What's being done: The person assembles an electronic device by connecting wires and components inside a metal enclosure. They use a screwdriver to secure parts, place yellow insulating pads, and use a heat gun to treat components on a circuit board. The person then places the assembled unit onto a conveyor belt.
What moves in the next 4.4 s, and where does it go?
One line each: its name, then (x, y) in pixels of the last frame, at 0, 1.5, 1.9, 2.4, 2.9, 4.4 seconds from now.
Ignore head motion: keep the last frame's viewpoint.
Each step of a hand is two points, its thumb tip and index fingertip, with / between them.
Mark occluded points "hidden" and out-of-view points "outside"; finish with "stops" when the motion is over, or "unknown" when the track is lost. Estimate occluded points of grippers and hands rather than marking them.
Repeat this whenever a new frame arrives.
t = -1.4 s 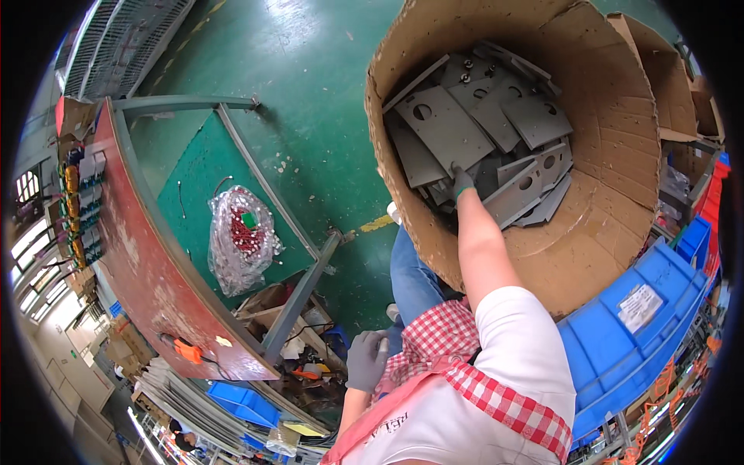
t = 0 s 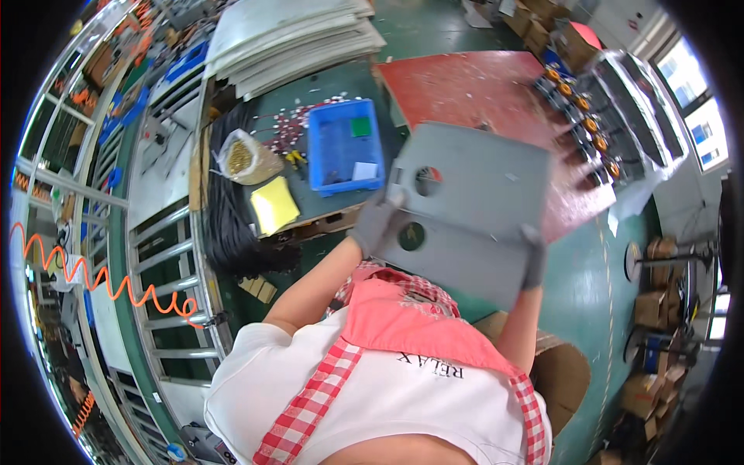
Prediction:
grey metal plate with round hole: (477, 177) (339, 117) stops
grey metal plate with round hole: (453, 250) (345, 170) stops
yellow insulating sheet: (274, 205) (274, 205) (274, 205) (271, 197) (351, 125) (349, 113)
yellow insulating sheet: hidden hidden hidden hidden (270, 197) (276, 211)
left hand: (400, 195)/(404, 194) (340, 153)/(338, 140) (291, 221)/(276, 196) (255, 200)/(255, 190) (329, 132)/(322, 130) (277, 235)/(277, 223)
right hand: (522, 231)/(515, 218) (366, 159)/(366, 139) (358, 141)/(360, 135) (352, 141)/(354, 129) (379, 116)/(381, 110) (422, 129)/(420, 129)

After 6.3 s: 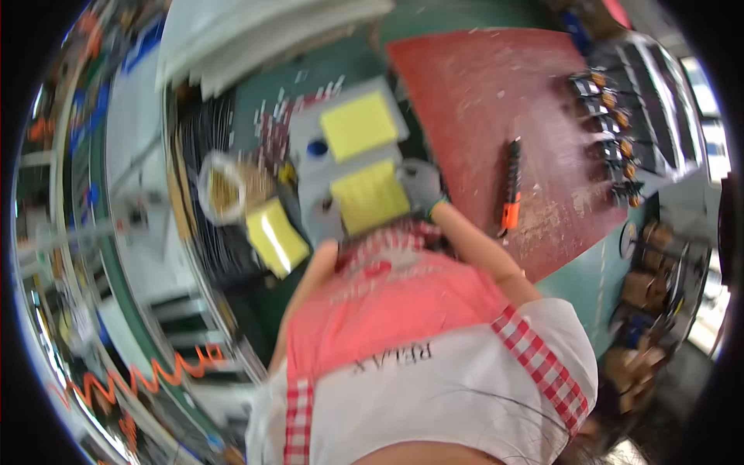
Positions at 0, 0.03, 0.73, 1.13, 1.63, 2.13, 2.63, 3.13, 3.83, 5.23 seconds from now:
circuit board with copper coil and cable: (628, 195) (628, 195) (626, 182) (622, 191) (589, 216) (373, 154) (355, 140) (352, 125) (358, 127) (358, 128)
left hand: (337, 198)/(331, 198) (334, 200)/(328, 200) (293, 197)/(292, 191) (352, 190)/(352, 185) (533, 176)/(537, 155) (322, 120)/(331, 112) (305, 150)/(312, 146) (332, 157)/(340, 160) (334, 124)/(326, 135) (333, 124)/(324, 128)
right hand: (399, 172)/(400, 166) (396, 172)/(397, 167) (629, 184)/(633, 189) (657, 188)/(653, 186) (632, 164)/(624, 175) (406, 192)/(404, 124) (404, 156)/(399, 113) (387, 136)/(374, 98) (382, 142)/(379, 109) (379, 142)/(378, 110)

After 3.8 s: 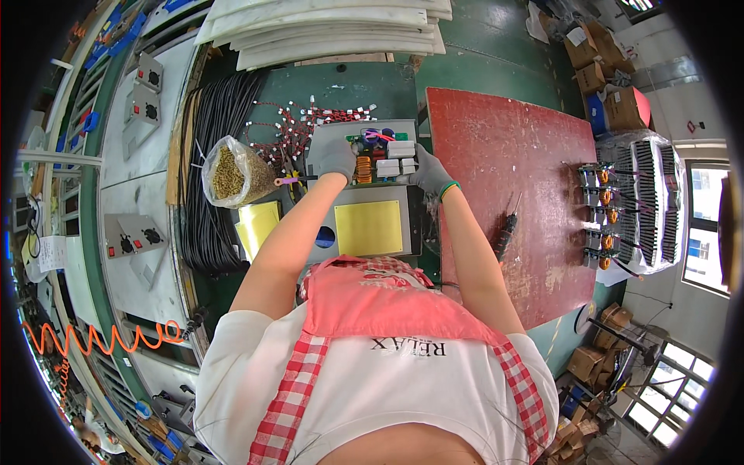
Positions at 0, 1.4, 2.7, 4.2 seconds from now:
circuit board with copper coil and cable: (599, 258) (599, 258) (569, 281) (369, 226)
left hand: (357, 144)/(345, 151) (357, 145)/(346, 144) (431, 225)/(434, 215) (317, 248)/(327, 251)
right hand: (398, 180)/(406, 147) (395, 179)/(404, 148) (612, 256)/(616, 253) (393, 249)/(392, 209)

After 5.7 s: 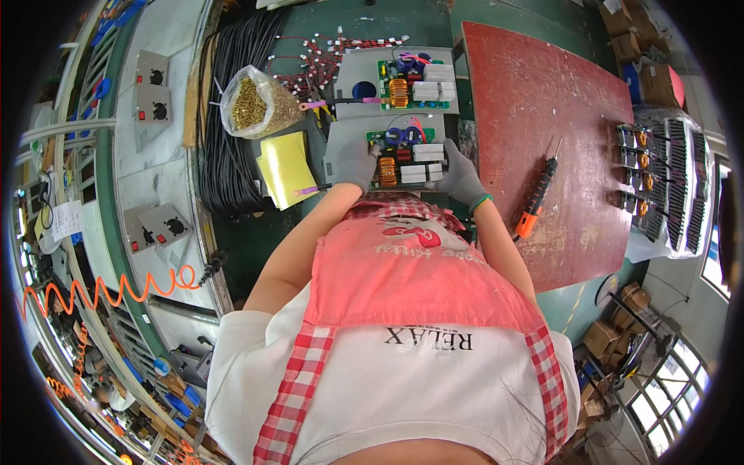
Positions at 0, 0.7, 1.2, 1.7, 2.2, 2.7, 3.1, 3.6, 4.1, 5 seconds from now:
orange and black electric screwdriver: (537, 198) (541, 197) (557, 194) (663, 200) (514, 162) (521, 127) (453, 94) (411, 97) (376, 118) (504, 180)
handful of brass screws: hidden hidden (250, 104) (285, 110) (358, 132) (354, 132) hidden hidden hidden (379, 157)
left hand: (378, 144)/(367, 152) (271, 109)/(265, 99) (255, 93)/(258, 94) (273, 89)/(283, 95) (353, 100)/(372, 103) (347, 102)/(366, 103) (361, 124)/(371, 129) (387, 150)/(372, 131) (384, 147)/(372, 132) (368, 146)/(381, 137)
right hand: (426, 185)/(437, 146) (538, 224)/(538, 209) (564, 228)/(564, 220) (676, 217)/(669, 195) (556, 198)/(591, 81) (562, 148)/(574, 50) (445, 87)/(464, 45) (404, 94)/(413, 67) (364, 126)/(367, 101) (513, 177)/(528, 116)

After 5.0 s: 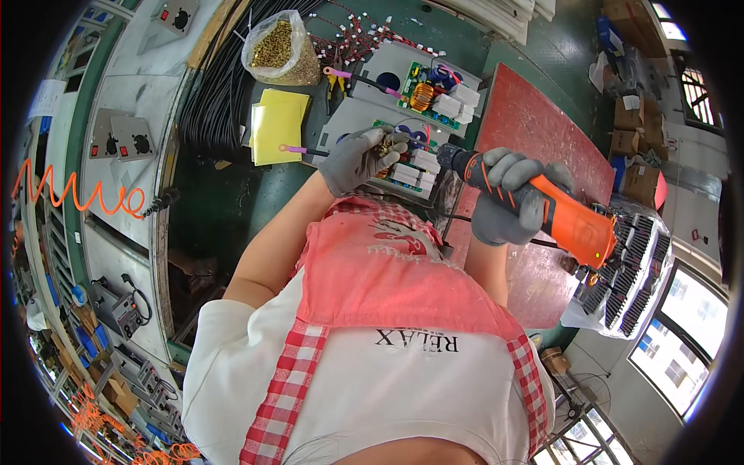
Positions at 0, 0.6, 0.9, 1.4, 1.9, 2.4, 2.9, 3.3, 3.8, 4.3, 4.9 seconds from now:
orange and black electric screwdriver: (530, 201) (541, 243) (542, 252) (513, 228) (481, 215) (472, 193) (499, 241) (471, 221) (446, 205) (419, 192) (411, 183)
handful of brass screws: (382, 146) (398, 184) (403, 197) hidden hidden hidden (362, 200) (347, 193) (345, 190) hidden hidden
left hand: (377, 132)/(392, 129) (403, 156)/(411, 164) (409, 170)/(418, 177) (403, 188)/(405, 195) (403, 181)/(405, 187) (393, 191)/(399, 189) (362, 174)/(375, 182) (350, 164)/(365, 172) (351, 164)/(359, 176) (348, 167)/(354, 172) (354, 166)/(359, 169)
right hand: (530, 203)/(559, 160) (537, 244)/(565, 212) (536, 249)/(563, 224) (489, 213)/(511, 196) (445, 206)/(455, 189) (434, 199)/(440, 185) (485, 244)/(507, 199) (459, 225)/(483, 174) (419, 197)/(444, 158) (384, 172)/(404, 155) (374, 168)/(388, 150)

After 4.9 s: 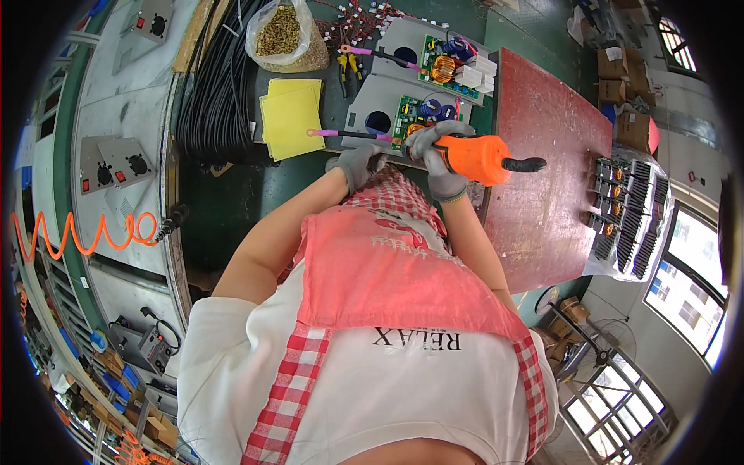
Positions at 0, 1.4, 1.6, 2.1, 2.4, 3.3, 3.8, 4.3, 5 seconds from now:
orange and black electric screwdriver: (463, 156) (601, 190) (601, 182) (588, 160) (553, 143) (582, 138) (603, 135) (593, 102) (510, 18)
handful of brass screws: hidden (438, 129) (446, 127) hidden hidden (432, 109) (433, 103) (430, 96) hidden
left hand: (378, 146)/(383, 149) (447, 103)/(452, 115) (455, 98)/(456, 116) (467, 119)/(463, 138) (443, 107)/(443, 114) (433, 89)/(442, 92) (433, 77)/(443, 84) (434, 73)/(441, 83) (434, 53)/(416, 45)
right hand: (421, 145)/(437, 126) (600, 200)/(625, 166) (602, 189)/(622, 158) (572, 149)/(589, 128) (531, 125)/(550, 112) (555, 119)/(574, 101) (599, 140)/(615, 104) (586, 102)/(595, 68) (483, 7)/outside

